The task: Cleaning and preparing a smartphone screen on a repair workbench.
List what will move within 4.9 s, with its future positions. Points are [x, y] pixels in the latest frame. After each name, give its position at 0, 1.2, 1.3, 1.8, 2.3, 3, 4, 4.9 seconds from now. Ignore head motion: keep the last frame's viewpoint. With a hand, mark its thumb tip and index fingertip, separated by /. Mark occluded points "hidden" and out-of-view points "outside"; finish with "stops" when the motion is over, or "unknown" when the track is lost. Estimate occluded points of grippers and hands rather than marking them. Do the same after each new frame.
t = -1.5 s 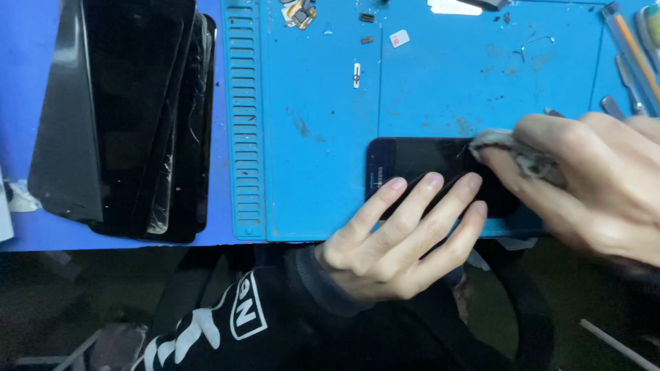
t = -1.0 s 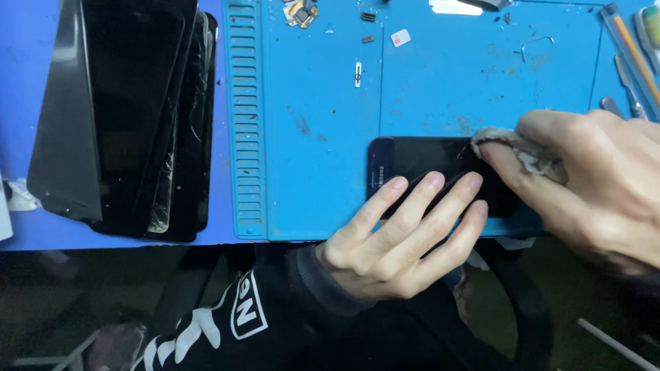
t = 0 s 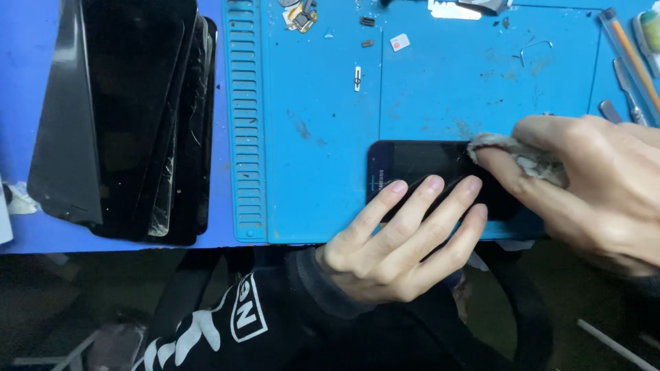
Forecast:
crumpled gray cleaning cloth: [519, 155] [511, 154] [523, 167] [529, 157] [540, 157] [540, 156] [508, 155] [511, 155]
left hand: [450, 236]/[468, 206] [450, 236]/[463, 205] [454, 235]/[471, 203] [469, 237]/[475, 203] [462, 238]/[481, 204] [462, 232]/[474, 203] [451, 237]/[465, 201] [452, 239]/[467, 205]
right hand: [539, 194]/[487, 154] [540, 191]/[483, 149] [539, 197]/[494, 170] [524, 182]/[499, 159] [525, 186]/[509, 170] [518, 181]/[513, 165] [538, 194]/[479, 156] [539, 187]/[480, 153]

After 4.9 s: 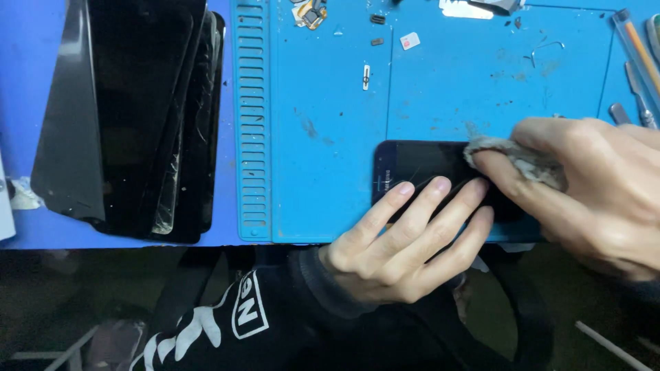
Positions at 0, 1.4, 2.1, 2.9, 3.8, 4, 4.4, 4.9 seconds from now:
crumpled gray cleaning cloth: [516, 157] [520, 166] [521, 164] [517, 161] [533, 156] [535, 159] [506, 156] [502, 158]
right hand: [542, 189]/[484, 153] [544, 200]/[491, 164] [513, 190]/[490, 163] [536, 191]/[485, 161] [544, 195]/[496, 164] [509, 184]/[508, 171] [531, 195]/[473, 153] [533, 192]/[474, 155]

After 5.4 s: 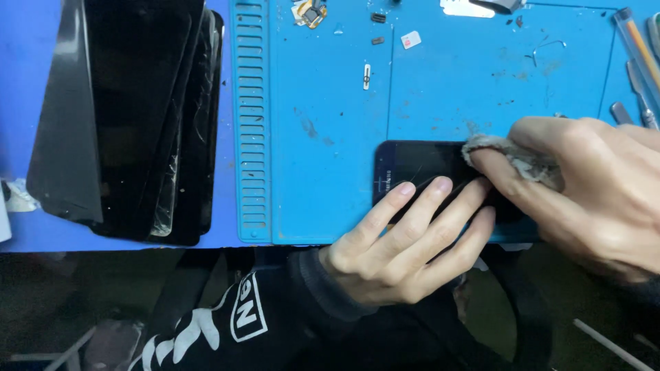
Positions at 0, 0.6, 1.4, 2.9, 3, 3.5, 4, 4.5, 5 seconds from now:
crumpled gray cleaning cloth: [513, 156] [516, 156] [517, 158] [511, 159] [517, 158] [525, 157] [526, 159] [519, 162] [508, 161]
right hand: [527, 188]/[481, 156] [534, 191]/[482, 154] [528, 193]/[481, 157] [544, 187]/[481, 154] [517, 188]/[483, 157] [536, 190]/[489, 150] [521, 181]/[487, 158] [522, 195]/[484, 161] [509, 199]/[474, 163]

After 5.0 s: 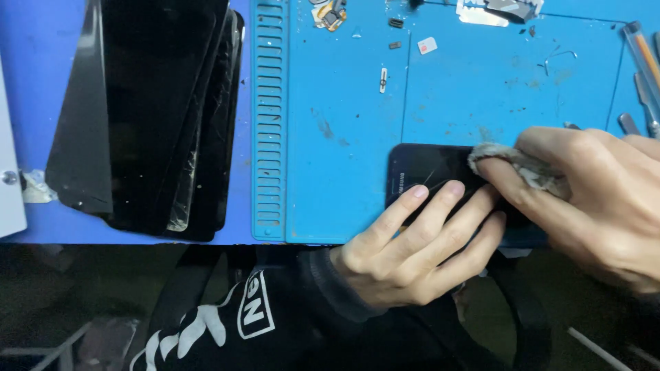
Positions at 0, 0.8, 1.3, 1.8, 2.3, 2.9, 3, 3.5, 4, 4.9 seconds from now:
crumpled gray cleaning cloth: [520, 164] [522, 166] [519, 168] [523, 168] [533, 167] [511, 163] [536, 165] [521, 168] [524, 172] [513, 164]
left hand: [475, 249]/[496, 208] [468, 250]/[485, 214] [469, 251]/[486, 215] [470, 252]/[491, 217] [479, 248]/[495, 210] [467, 252]/[483, 215] [472, 249]/[485, 214] [467, 243]/[488, 208] [463, 246]/[483, 212] [461, 250]/[481, 212]
right hand: [519, 201]/[486, 165] [517, 201]/[489, 165] [514, 203]/[489, 169] [516, 199]/[490, 167] [522, 194]/[503, 164] [536, 202]/[481, 155] [533, 196]/[501, 161] [527, 195]/[490, 166] [537, 208]/[493, 171] [549, 215]/[501, 168]

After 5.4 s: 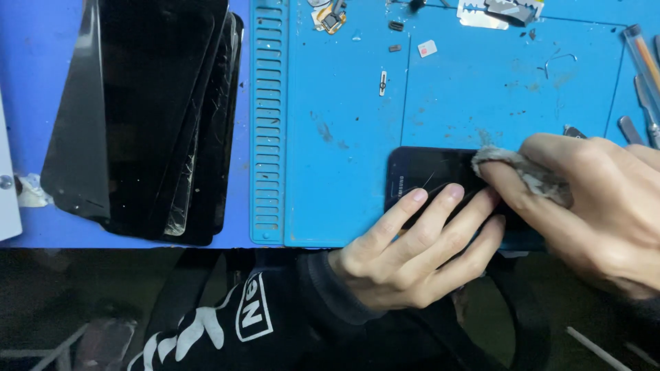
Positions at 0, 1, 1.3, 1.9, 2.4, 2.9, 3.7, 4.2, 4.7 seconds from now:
left hand: [480, 250]/[497, 213] [469, 254]/[486, 218] [475, 250]/[494, 214] [466, 254]/[487, 218] [470, 255]/[487, 217] [471, 258]/[488, 220] [472, 256]/[486, 216] [479, 254]/[495, 215] [470, 256]/[487, 217]
right hand: [540, 214]/[492, 164] [538, 210]/[482, 159] [539, 208]/[488, 162] [517, 202]/[498, 171] [545, 196]/[499, 162] [532, 196]/[490, 158] [544, 199]/[488, 159] [541, 193]/[491, 159] [539, 204]/[492, 162]

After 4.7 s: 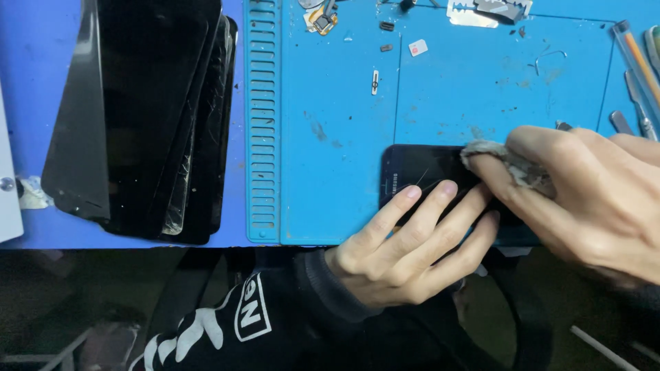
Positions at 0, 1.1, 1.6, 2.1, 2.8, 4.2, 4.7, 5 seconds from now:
crumpled gray cleaning cloth: [510, 163] [544, 167] [539, 167] [524, 168] [508, 163] [476, 159] [479, 160] [472, 159]
left hand: [464, 248]/[479, 210] [464, 245]/[479, 210] [478, 249]/[490, 211] [462, 249]/[481, 212] [472, 248]/[486, 212] [457, 251]/[472, 222] [453, 252]/[468, 223] [462, 251]/[472, 222]
right hand: [531, 197]/[483, 157] [543, 197]/[498, 159] [532, 192]/[506, 162] [534, 195]/[497, 164] [514, 190]/[481, 160] [495, 192]/[449, 156] [505, 193]/[451, 155] [503, 194]/[441, 152]

